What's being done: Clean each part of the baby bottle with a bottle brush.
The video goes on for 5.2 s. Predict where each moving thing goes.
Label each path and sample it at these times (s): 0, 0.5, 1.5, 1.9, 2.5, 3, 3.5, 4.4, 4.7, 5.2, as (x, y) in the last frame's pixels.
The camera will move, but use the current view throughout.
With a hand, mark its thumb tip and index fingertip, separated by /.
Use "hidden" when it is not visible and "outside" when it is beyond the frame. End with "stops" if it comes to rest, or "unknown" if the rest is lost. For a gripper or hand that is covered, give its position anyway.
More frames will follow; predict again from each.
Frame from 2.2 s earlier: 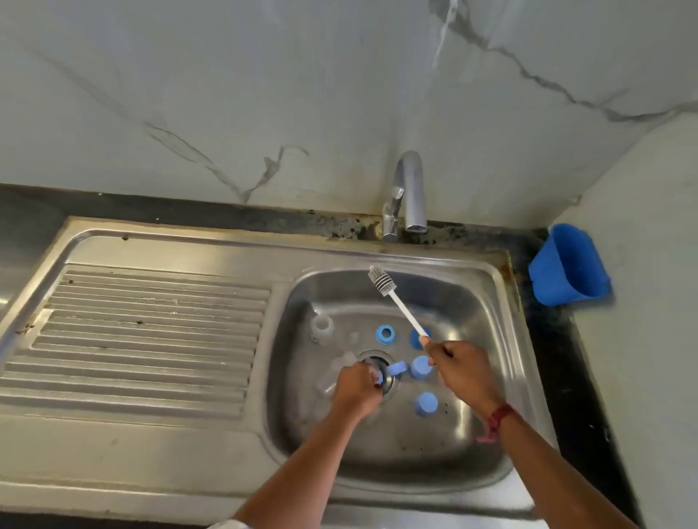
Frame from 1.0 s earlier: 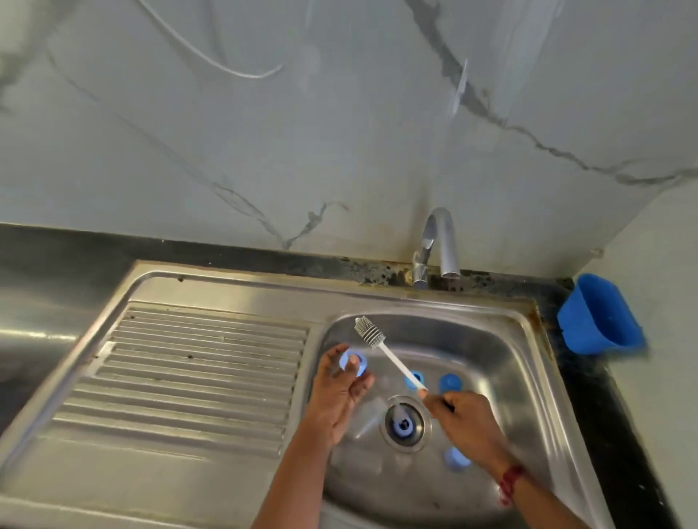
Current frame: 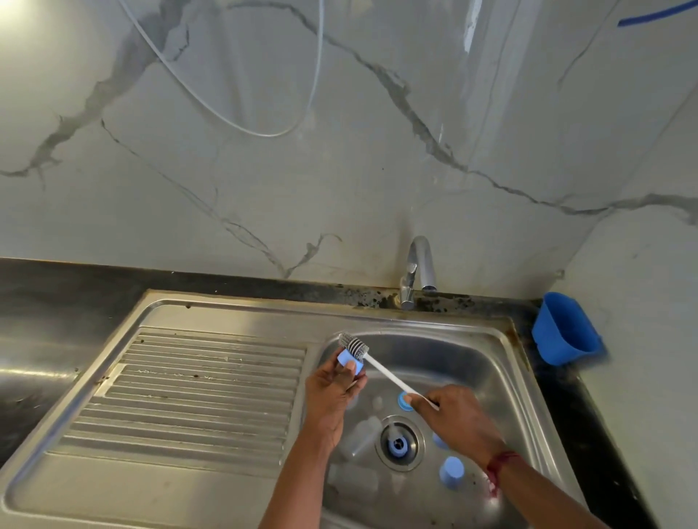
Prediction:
white bottle brush with grey handle: (410, 392) (408, 402) (402, 408) (423, 392) (439, 394) (445, 391) (445, 388) (397, 416) (393, 405) (379, 383)
light blue screw ring: (350, 361) (344, 364) (356, 380) (367, 409) (424, 466) hidden hidden (425, 491) stops
light blue bottle cap: (452, 471) (452, 471) (452, 471) (452, 471) (452, 471) (452, 471) (455, 463) (307, 366) (311, 366) (307, 351)
left hand: (355, 366)/(355, 353) (345, 366)/(349, 359) (367, 385)/(367, 381) (384, 423)/(364, 407) (426, 477)/(423, 456) (447, 493)/(433, 453) (460, 467)/(451, 450) (300, 355)/(298, 356) (309, 354)/(303, 357) (308, 337)/(300, 337)
right hand: (407, 395)/(444, 421) (408, 408)/(442, 442) (399, 408)/(430, 437) (425, 396)/(439, 438) (434, 388)/(438, 417) (444, 390)/(451, 420) (443, 387)/(453, 416) (397, 416)/(417, 446) (391, 403)/(417, 430) (379, 381)/(403, 408)

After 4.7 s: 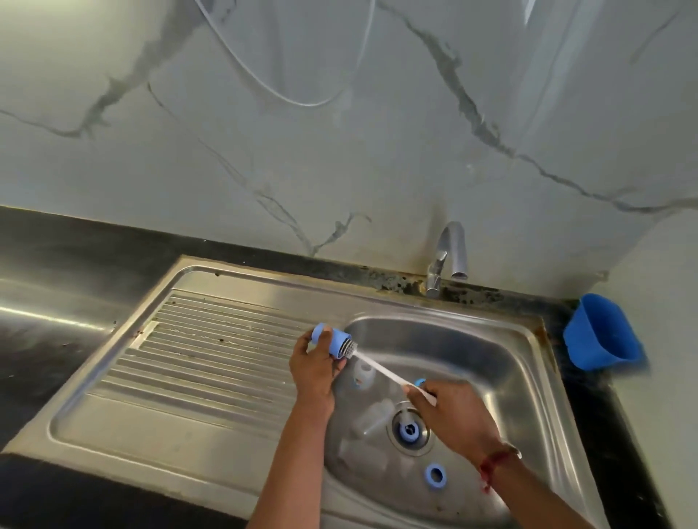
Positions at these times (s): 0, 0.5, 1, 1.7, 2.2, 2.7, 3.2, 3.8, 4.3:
white bottle brush with grey handle: (410, 387) (398, 364) (396, 380) (380, 368) (391, 379) (387, 386) (391, 380) (381, 405) (400, 387)
light blue bottle cap: (332, 341) (329, 325) (330, 331) (322, 316) (319, 312) (317, 313) (311, 313) (309, 322) (326, 333)
left hand: (330, 329)/(324, 332) (331, 312)/(323, 311) (333, 319)/(330, 318) (320, 314)/(317, 300) (313, 305)/(316, 298) (316, 306)/(313, 299) (305, 306)/(304, 298) (308, 313)/(304, 310) (323, 324)/(320, 325)
right hand: (409, 385)/(433, 415) (399, 362)/(420, 391) (392, 378)/(422, 403) (379, 369)/(412, 401) (389, 378)/(422, 413) (382, 387)/(413, 420) (392, 381)/(420, 416) (376, 405)/(406, 436) (401, 386)/(430, 420)

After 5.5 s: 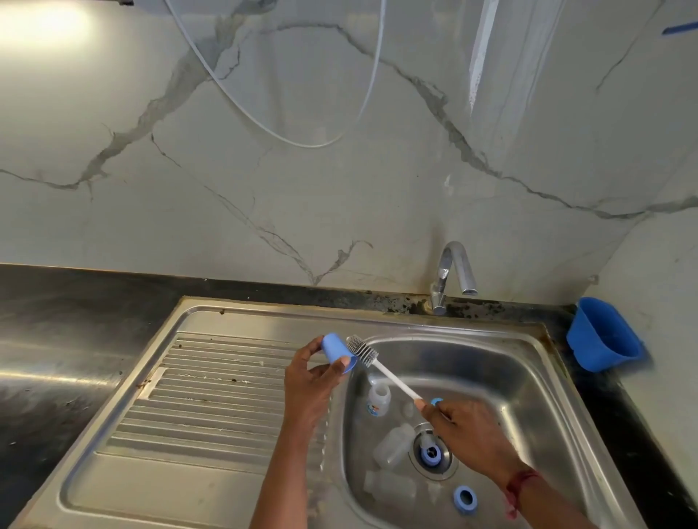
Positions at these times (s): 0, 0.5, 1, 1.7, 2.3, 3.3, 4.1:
white bottle brush with grey handle: (419, 400) (417, 387) (413, 396) (408, 399) (407, 400) (383, 391) (411, 375)
light blue bottle cap: (339, 352) (351, 352) (346, 353) (348, 347) (341, 340) (348, 330) (325, 335)
left hand: (349, 363)/(330, 343) (349, 362)/(342, 339) (344, 359)/(338, 342) (342, 350)/(339, 334) (339, 342)/(334, 333) (340, 331)/(312, 320) (320, 337)/(288, 327)
right hand: (421, 399)/(453, 432) (418, 389)/(451, 424) (415, 397)/(441, 434) (411, 397)/(444, 428) (411, 399)/(444, 429) (388, 391)/(415, 427) (410, 375)/(441, 405)

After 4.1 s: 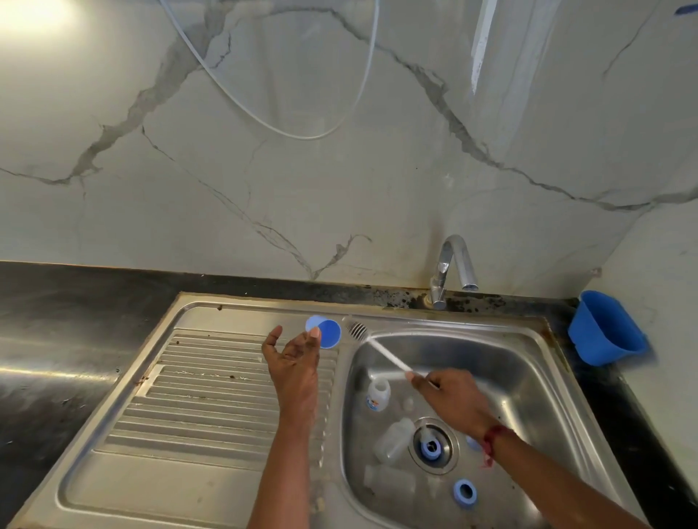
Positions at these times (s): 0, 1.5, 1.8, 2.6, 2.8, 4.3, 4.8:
white bottle brush with grey handle: (410, 372) (426, 346) (426, 353) (424, 346) (424, 353) (458, 412) (466, 390)
light blue bottle cap: (323, 332) (354, 371) (345, 364) (341, 342) (338, 341) (368, 380) (481, 472)
left hand: (318, 334)/(285, 324) (371, 371)/(304, 328) (360, 361)/(293, 319) (350, 339)/(286, 310) (346, 334)/(282, 315) (366, 369)/(351, 385) (494, 449)/(465, 442)
right hand: (409, 371)/(441, 402) (408, 346)/(447, 349) (414, 351)/(456, 362) (422, 345)/(455, 368) (422, 353)/(462, 376) (458, 411)/(499, 436) (464, 388)/(500, 413)

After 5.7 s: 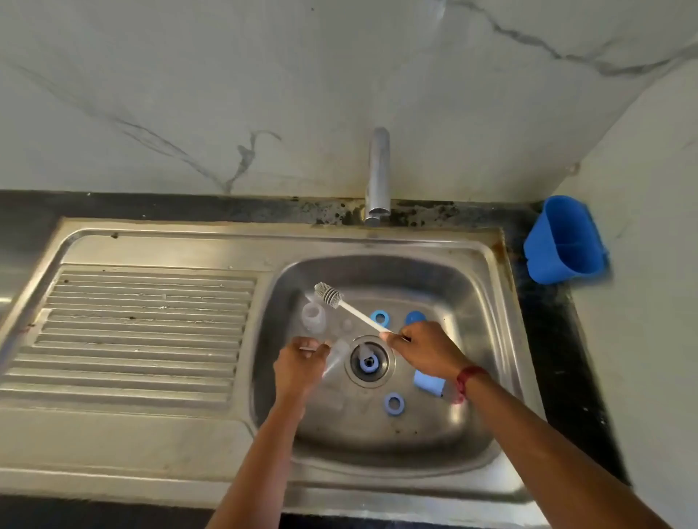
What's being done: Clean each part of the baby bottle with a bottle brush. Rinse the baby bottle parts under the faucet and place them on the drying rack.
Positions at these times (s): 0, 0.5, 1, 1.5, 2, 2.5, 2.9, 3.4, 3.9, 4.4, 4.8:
white bottle brush with grey handle: (385, 332) (371, 340) (407, 317) (591, 262) (676, 221) (613, 222) (604, 225) (607, 241) (630, 241) (605, 248) (605, 248)
left hand: (330, 344)/(319, 351) (316, 336)/(307, 343) (336, 338)/(328, 338) (414, 262)/(406, 252) (434, 268)/(429, 259) (403, 259)/(395, 253) (404, 270)/(396, 268) (401, 283)/(391, 279) (380, 290)/(372, 286) (263, 315)/(285, 314) (276, 314)/(292, 315)
right hand: (384, 332)/(416, 351) (372, 349)/(394, 367) (405, 331)/(417, 345) (598, 275)/(597, 268) outside (641, 201)/(627, 210) (621, 218)/(620, 221) (620, 237)/(622, 240) (555, 245)/(561, 249) (352, 325)/(353, 316) (302, 328)/(312, 295)

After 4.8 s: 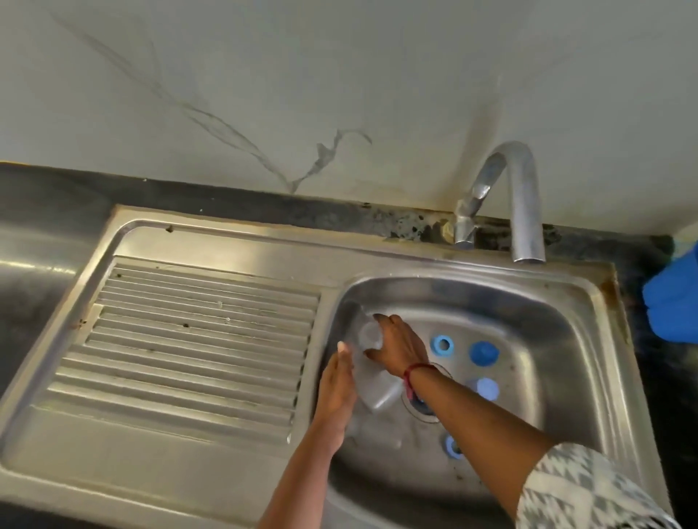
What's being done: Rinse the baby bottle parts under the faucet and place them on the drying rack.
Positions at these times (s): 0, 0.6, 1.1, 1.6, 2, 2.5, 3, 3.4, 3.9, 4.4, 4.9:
small baby bottle with colourful print: (370, 335) (423, 324) (479, 317) (417, 287) (390, 290) (433, 321) (473, 304) (463, 303) (464, 307) (467, 309) (479, 305)
chrome faucet handle: (467, 208) (467, 208) (467, 208) (467, 208) (455, 223) (440, 241) stops
left hand: (346, 343)/(361, 343) (407, 284)/(405, 293) (474, 351)/(467, 317) (428, 304)/(406, 279) (407, 310)/(385, 284) (452, 347)/(427, 316) (450, 336)/(423, 282) (412, 330)/(406, 305) (410, 326)/(406, 304) (404, 327)/(402, 306) (415, 317)/(412, 299)
right hand: (363, 352)/(374, 314) (422, 330)/(433, 306) (463, 329)/(469, 307) (471, 258)/(476, 233) unknown

